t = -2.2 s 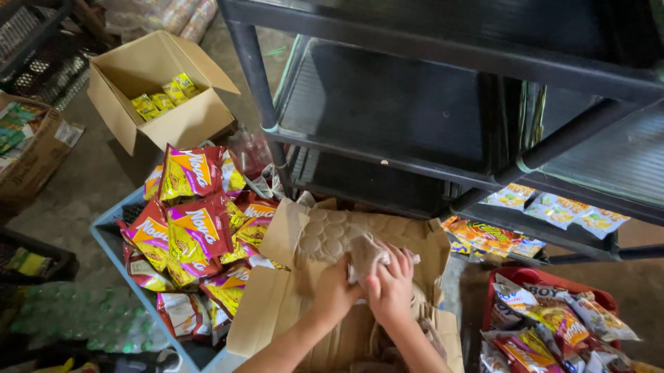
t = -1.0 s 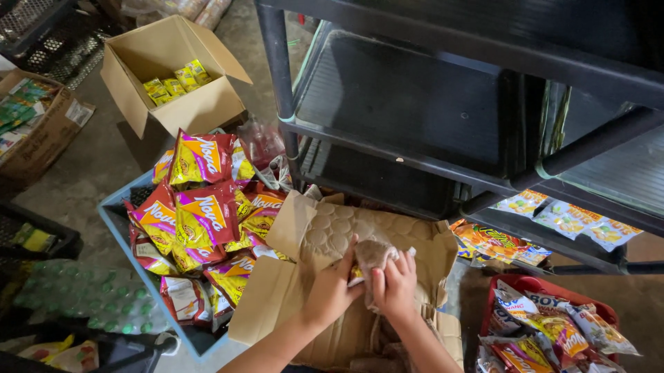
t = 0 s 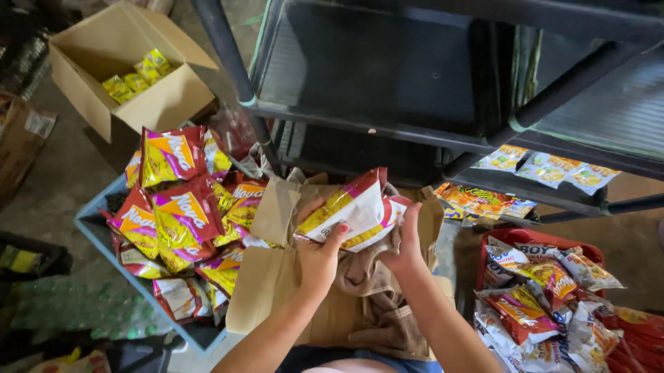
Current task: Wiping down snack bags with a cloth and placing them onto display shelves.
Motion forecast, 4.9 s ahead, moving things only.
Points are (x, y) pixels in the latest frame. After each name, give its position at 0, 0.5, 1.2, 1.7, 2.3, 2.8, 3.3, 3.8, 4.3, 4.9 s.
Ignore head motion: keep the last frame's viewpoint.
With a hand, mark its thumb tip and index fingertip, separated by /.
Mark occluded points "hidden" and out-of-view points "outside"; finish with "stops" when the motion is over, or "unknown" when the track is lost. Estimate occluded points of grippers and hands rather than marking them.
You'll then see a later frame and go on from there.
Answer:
maroon and yellow Nova snack bag: (351, 213) (378, 216) (379, 231) (371, 238) (367, 240) (363, 213) (361, 210) (357, 218) (348, 215) (350, 218)
brown cloth: (379, 285) (402, 283) (407, 284) (403, 283) (402, 285) (399, 262) (384, 264) (386, 263) (387, 271) (390, 280)
left hand: (349, 228)/(322, 204) (352, 224)/(325, 158) (355, 206)/(365, 200) (371, 227)/(361, 206) (357, 218)/(360, 220) (336, 201)/(350, 198) (334, 201)/(351, 189) (333, 206)/(355, 194) (298, 203)/(331, 191) (302, 188)/(322, 179)
right hand: (380, 249)/(416, 202) (405, 211)/(411, 204) (416, 210)/(414, 208) (408, 211)/(408, 214) (405, 213)/(404, 215) (412, 210)/(420, 210) (359, 231)/(360, 235) (366, 218)/(376, 224) (386, 217)/(386, 200) (369, 247)/(380, 223)

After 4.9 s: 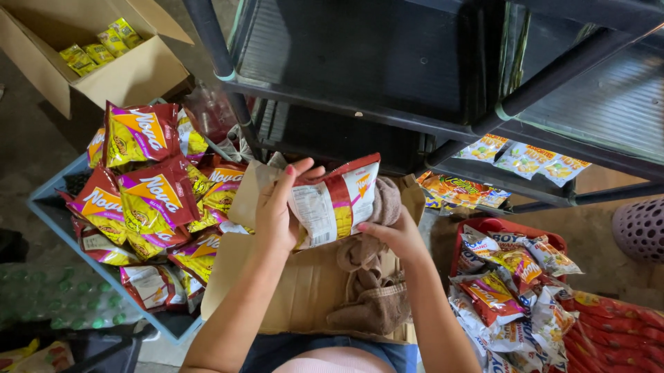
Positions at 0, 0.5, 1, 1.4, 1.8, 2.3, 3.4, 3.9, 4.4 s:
maroon and yellow Nova snack bag: (335, 202) (329, 222) (332, 225) (333, 222) (330, 231) (331, 234) (327, 216) (326, 235) (328, 237)
brown cloth: (373, 264) (375, 268) (374, 268) (378, 261) (368, 266) (371, 269) (365, 261) (356, 252) (363, 257)
left hand: (287, 170)/(308, 161) (349, 230)/(340, 174) (339, 224)/(332, 202) (330, 203)/(325, 201) (339, 221)/(338, 217) (343, 244)/(339, 216) (329, 228)/(322, 206) (333, 242)/(329, 219) (326, 247)/(318, 223)
right hand: (353, 231)/(365, 208) (357, 237)/(363, 219) (366, 234)/(371, 217) (364, 220)/(376, 205) (341, 235)/(353, 214) (349, 218)/(358, 209) (367, 213)/(358, 197) (343, 212)/(332, 197) (368, 190)/(347, 192)

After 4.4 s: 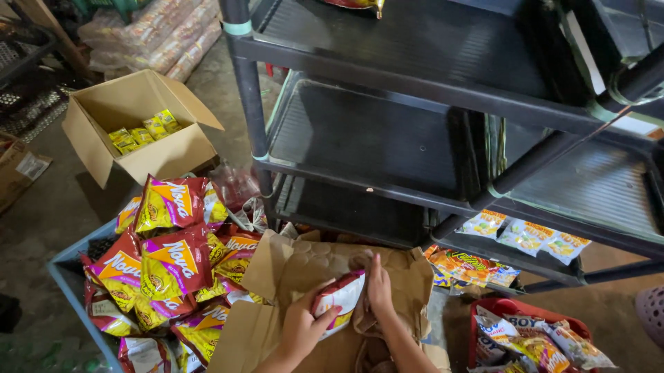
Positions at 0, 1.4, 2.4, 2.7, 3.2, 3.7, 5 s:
maroon and yellow Nova snack bag: (339, 300) (373, 263) (431, 271) (401, 250) (398, 252) (386, 253) (398, 269)
brown cloth: (370, 326) (409, 297) (425, 329) (432, 314) (417, 311) (413, 313) (411, 336)
left hand: (337, 311)/(330, 285) (347, 260)/(356, 235) (411, 271)/(424, 249) (383, 227)/(388, 224) (373, 250)/(384, 228) (354, 250)/(363, 225) (343, 262)/(360, 242)
right hand: (377, 258)/(357, 259) (448, 278)/(408, 277) (483, 258)/(460, 255) (446, 297)/(475, 256) (421, 275)/(418, 241) (472, 256)/(437, 240) (468, 277)/(443, 258)

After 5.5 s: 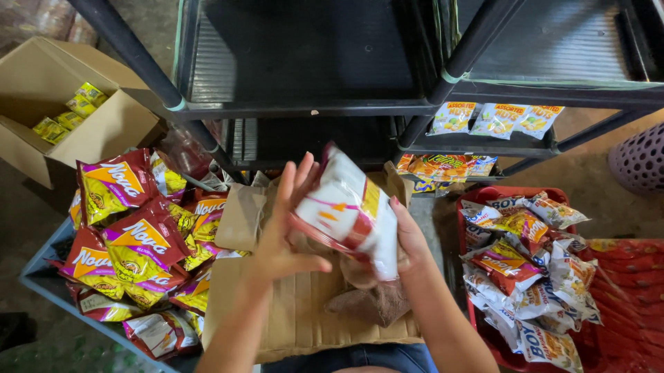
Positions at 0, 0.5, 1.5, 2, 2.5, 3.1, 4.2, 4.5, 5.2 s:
maroon and yellow Nova snack bag: (348, 212) (354, 249) (319, 188) (331, 201) (328, 199) (320, 213) (290, 205) (298, 208) (293, 203)
brown cloth: (371, 290) (368, 294) (351, 237) (362, 256) (357, 257) (362, 262) (366, 256) (367, 257) (363, 246)
left hand: (335, 276)/(289, 162) (329, 266)/(356, 221) (341, 249)/(303, 166) (357, 256)/(315, 173) (340, 235)/(318, 178) (328, 235)/(307, 194) (270, 241)/(280, 209) (283, 249)/(281, 215) (285, 260)/(288, 223)
right hand: (395, 201)/(366, 206) (371, 207)/(347, 222) (341, 269)/(323, 212) (367, 217)/(365, 161) (357, 237)/(342, 211) (370, 194)/(363, 166) (333, 237)/(322, 202) (345, 221)/(340, 187) (340, 235)/(337, 226)

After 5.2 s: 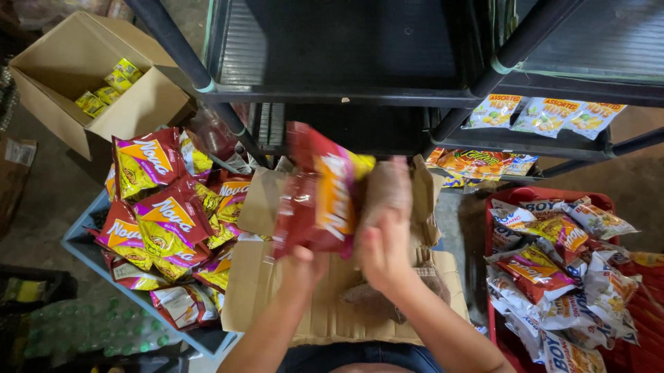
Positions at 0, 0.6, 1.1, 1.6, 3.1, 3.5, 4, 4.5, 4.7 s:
maroon and yellow Nova snack bag: (320, 195) (323, 199) (324, 212) (333, 222) (297, 190) (302, 199) (294, 185) (297, 160) (286, 164)
brown cloth: (389, 243) (356, 236) (359, 235) (371, 247) (374, 236) (370, 246) (373, 253) (354, 269) (354, 269)
left hand: (309, 253)/(313, 215) (339, 256)/(311, 190) (338, 261)/(313, 202) (330, 262)/(316, 214) (263, 246)/(296, 215) (240, 231)/(285, 199) (217, 208)/(263, 160) (210, 162)/(267, 130) (206, 158)/(274, 112)
right hand: (366, 230)/(363, 220) (341, 244)/(341, 231) (345, 228)/(338, 200) (366, 217)/(356, 189) (294, 258)/(293, 234) (323, 272)/(319, 268) (340, 326)/(339, 292) (388, 164)/(406, 82) (345, 165)/(329, 61)

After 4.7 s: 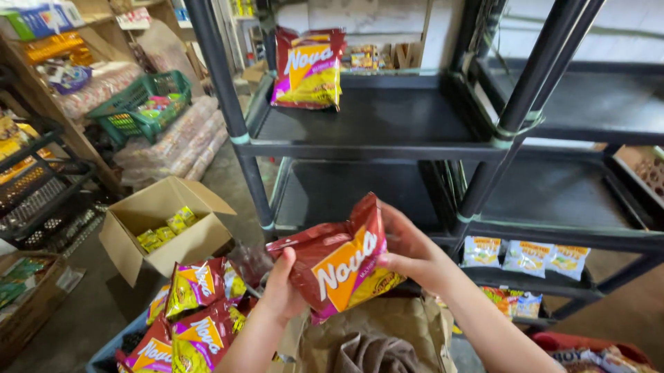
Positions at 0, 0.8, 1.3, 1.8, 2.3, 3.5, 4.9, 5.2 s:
maroon and yellow Nova snack bag: (337, 262) (330, 79) (312, 75) (311, 82) (312, 86) (313, 82) stops
left hand: (289, 252)/(329, 231) (326, 105)/(294, 67) (305, 85)/(279, 65) (310, 101)/(280, 73) (308, 110)/(279, 69) (314, 127)/(298, 72) (297, 111)/(284, 68) (292, 101)/(283, 70)
right hand: (378, 263)/(369, 204) (337, 87)/(351, 64) (318, 91)/(335, 66) (309, 103)/(331, 86) (320, 112)/(340, 93) (308, 108)/(334, 62) (322, 119)/(347, 85) (320, 119)/(347, 90)

